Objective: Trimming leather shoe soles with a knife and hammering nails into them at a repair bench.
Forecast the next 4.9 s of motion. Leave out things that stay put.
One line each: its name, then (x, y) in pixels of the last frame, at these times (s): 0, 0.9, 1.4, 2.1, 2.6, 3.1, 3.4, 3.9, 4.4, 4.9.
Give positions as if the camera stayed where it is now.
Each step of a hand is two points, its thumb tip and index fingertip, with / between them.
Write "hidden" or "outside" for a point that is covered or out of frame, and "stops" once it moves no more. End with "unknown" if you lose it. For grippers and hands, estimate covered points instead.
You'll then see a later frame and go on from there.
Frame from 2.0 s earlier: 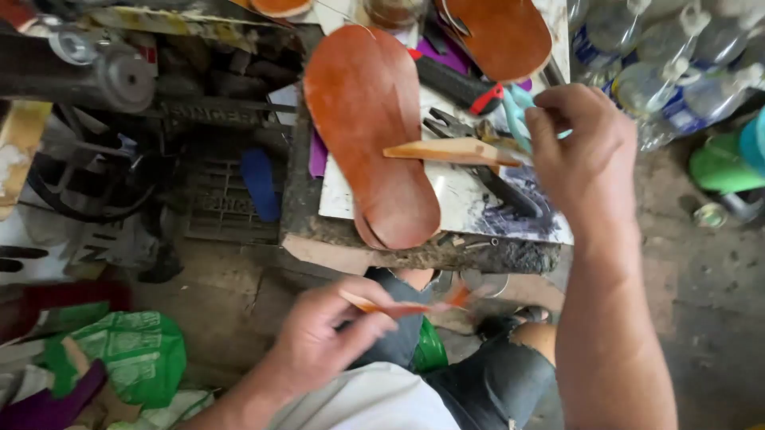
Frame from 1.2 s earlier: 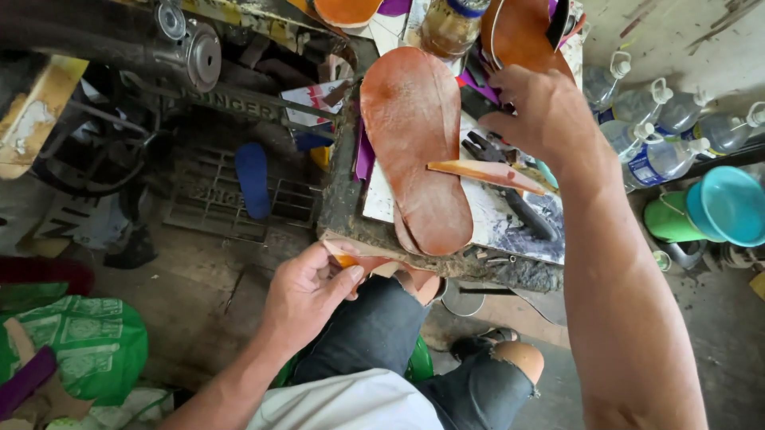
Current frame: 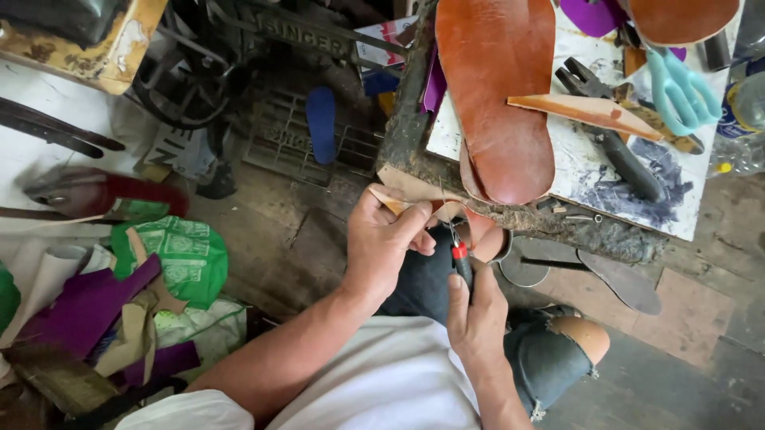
curved brown leather offcut: (433, 210) (429, 206) (410, 205) (444, 210) (449, 210) (448, 211) (446, 206) (440, 195) stops
knife with red and black handle: (460, 258) (455, 250) (451, 234) (458, 261) (457, 271) (453, 249) (447, 242) (440, 232) (449, 247) (444, 244)
left hand: (425, 207)/(402, 204) (427, 205)/(402, 208) (421, 210)/(411, 201) (429, 209)/(425, 214) (424, 201)/(415, 237) (426, 202)/(417, 231) (427, 201)/(425, 217) (428, 194)/(426, 201) (424, 198)/(421, 214) (427, 197)/(425, 207)
right hand: (457, 279)/(464, 263) (449, 270)/(465, 260) (450, 255)/(462, 248) (460, 284)/(464, 274) (457, 294)/(465, 286) (450, 272)/(468, 266) (445, 267)/(466, 272) (442, 253)/(461, 255) (451, 273)/(469, 271) (448, 264)/(471, 275)

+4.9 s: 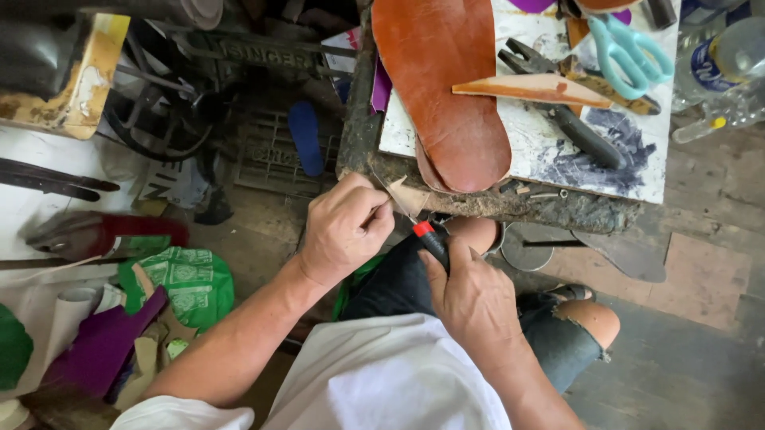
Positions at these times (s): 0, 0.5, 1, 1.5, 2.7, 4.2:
curved brown leather offcut: (400, 195) (360, 202) (425, 211) (545, 312) (586, 232) (611, 229)
long tapered leather strip: (533, 88) (533, 88) (533, 88) (588, 58) (646, 245) (625, 243)
knife with red and black handle: (427, 236) (431, 226) outside outside stops
left hand: (385, 194)/(384, 204) (355, 192)/(355, 181) (419, 195)/(420, 196) (547, 289)/(550, 289) (578, 234)/(573, 227) (604, 245)/(601, 241)
right hand: (423, 256)/(450, 264) (433, 248)/(440, 230) outside (616, 63)/(619, 86) (649, 251)/(643, 258) (616, 252)/(618, 253)

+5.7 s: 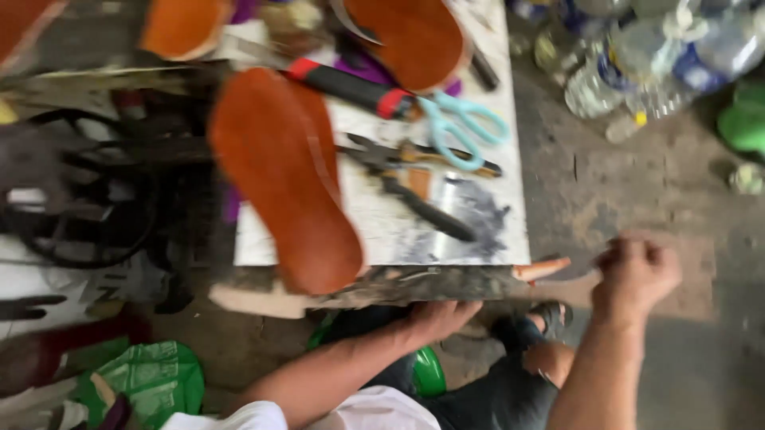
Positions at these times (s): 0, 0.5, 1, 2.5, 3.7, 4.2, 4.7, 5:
orange leather thong sandal: (186, 21) (186, 21) outside outside (102, 19) stops
orange leather thong sandal: (404, 30) (404, 30) outside outside (183, 3) stops
left hand: (471, 297)/(479, 291) (301, 376)/(309, 388) (192, 22)/outside outside outside (291, 25)/outside (242, 116)/(200, 82) (264, 77)/outside
right hand: (619, 243)/(619, 241) (440, 25)/(448, 22) outside outside outside outside outside (337, 14)/outside

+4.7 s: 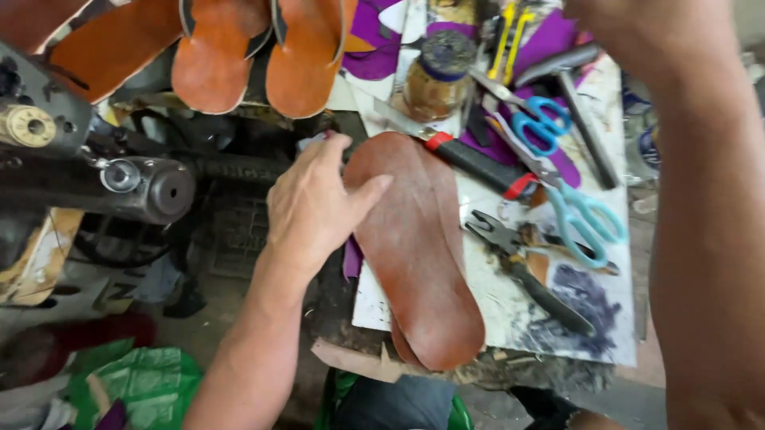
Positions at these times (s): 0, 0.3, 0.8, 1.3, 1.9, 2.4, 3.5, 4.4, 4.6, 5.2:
thin metal punch: hidden (576, 171) (334, 185) (481, 301) (601, 396) (526, 328) (532, 310) (533, 312) (532, 312) (572, 330)
steel cobbler's hammer: (574, 102) (574, 102) (569, 96) (747, 175) outside (620, 377) (605, 357) (618, 363) stops
brown leather sole: (412, 248) (412, 248) (409, 255) (404, 275) outside (535, 361) (538, 340) (544, 341) (544, 340) (557, 342)
left hand: (384, 183)/(347, 143) (551, 224)/(556, 134) (375, 187)/(343, 165) (336, 223)/(328, 185) (624, 421)/(622, 414) (543, 342)/(538, 331) (547, 325)/(544, 315) (549, 325)/(545, 316) (548, 325)/(543, 316) (580, 334)/(581, 322)
right hand: outside/(607, 17) (599, 162)/(619, 141) (580, 125)/(581, 127) (715, 133)/(746, 140) outside (600, 359)/(597, 364) (587, 351)/(594, 353) (591, 351)/(606, 358) stops

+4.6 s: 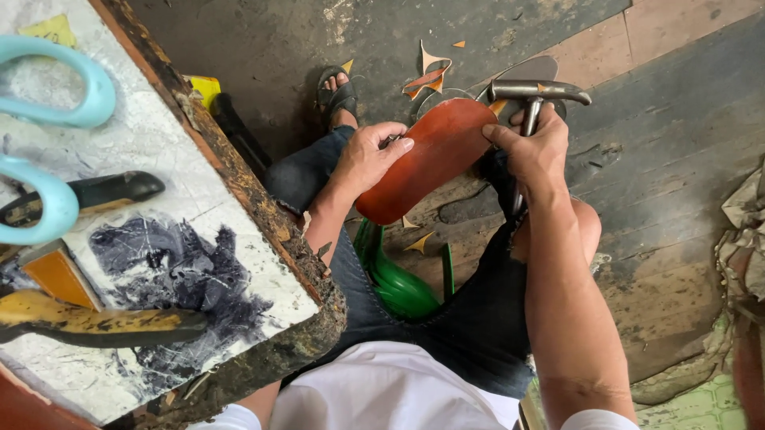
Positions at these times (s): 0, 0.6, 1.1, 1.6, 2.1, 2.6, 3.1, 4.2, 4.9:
thin metal punch: (390, 140) (425, 140) (454, 113) (457, 117) (459, 121) (459, 123) (458, 123) (466, 141) (470, 139)
steel cobbler's hammer: (531, 117) (529, 116) (530, 114) (531, 116) (531, 117) (531, 116) (531, 116) (543, 173) (647, 295)
brown leather sole: (427, 159) (442, 148) (448, 151) (449, 151) (451, 153) (450, 153) (450, 152) (441, 145) (441, 145)
left hand: (413, 142)/(411, 130) (436, 138)/(434, 117) (454, 107)/(457, 103) (459, 115)/(460, 113) (464, 121)/(462, 119) (462, 125)/(463, 120) (462, 124)/(462, 119) (470, 140)/(472, 136) (472, 140)/(471, 132)
right hand: (490, 128)/(517, 123) (487, 124)/(515, 121) (488, 126)/(514, 123) (487, 129)/(517, 125) (488, 128)/(517, 123) (488, 127)/(517, 123) (488, 127)/(518, 124) (519, 175)/(544, 198) (620, 329)/(546, 273)

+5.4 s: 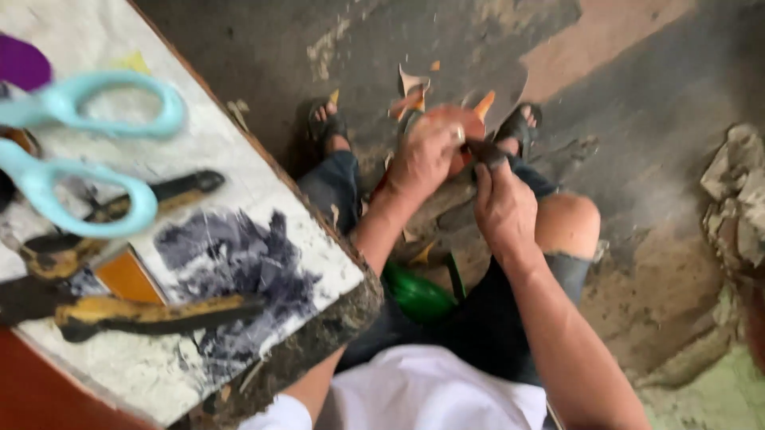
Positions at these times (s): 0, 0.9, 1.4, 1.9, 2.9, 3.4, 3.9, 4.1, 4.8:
thin metal punch: (459, 135) (456, 145) (454, 141) (450, 133) (443, 119) (447, 122) (456, 132) (457, 136) hidden
steel cobbler's hammer: (485, 155) (479, 152) (477, 141) (479, 150) (502, 146) (503, 147) (511, 140) (513, 151) (502, 143)
left hand: (471, 135)/(467, 130) (455, 158)/(461, 156) (450, 155)/(454, 155) (475, 133)/(468, 135) (453, 125)/(453, 121) (455, 127)/(456, 124) (464, 135)/(461, 132) (466, 138)/(463, 134) (476, 138)/(466, 139)
right hand: (475, 167)/(489, 181) (472, 164)/(481, 162) (461, 149)/(469, 134) (470, 165)/(481, 171) (496, 159)/(499, 150) (496, 161)/(501, 144) (505, 162)/(512, 148) (513, 169)/(509, 162) (489, 166)/(509, 185)

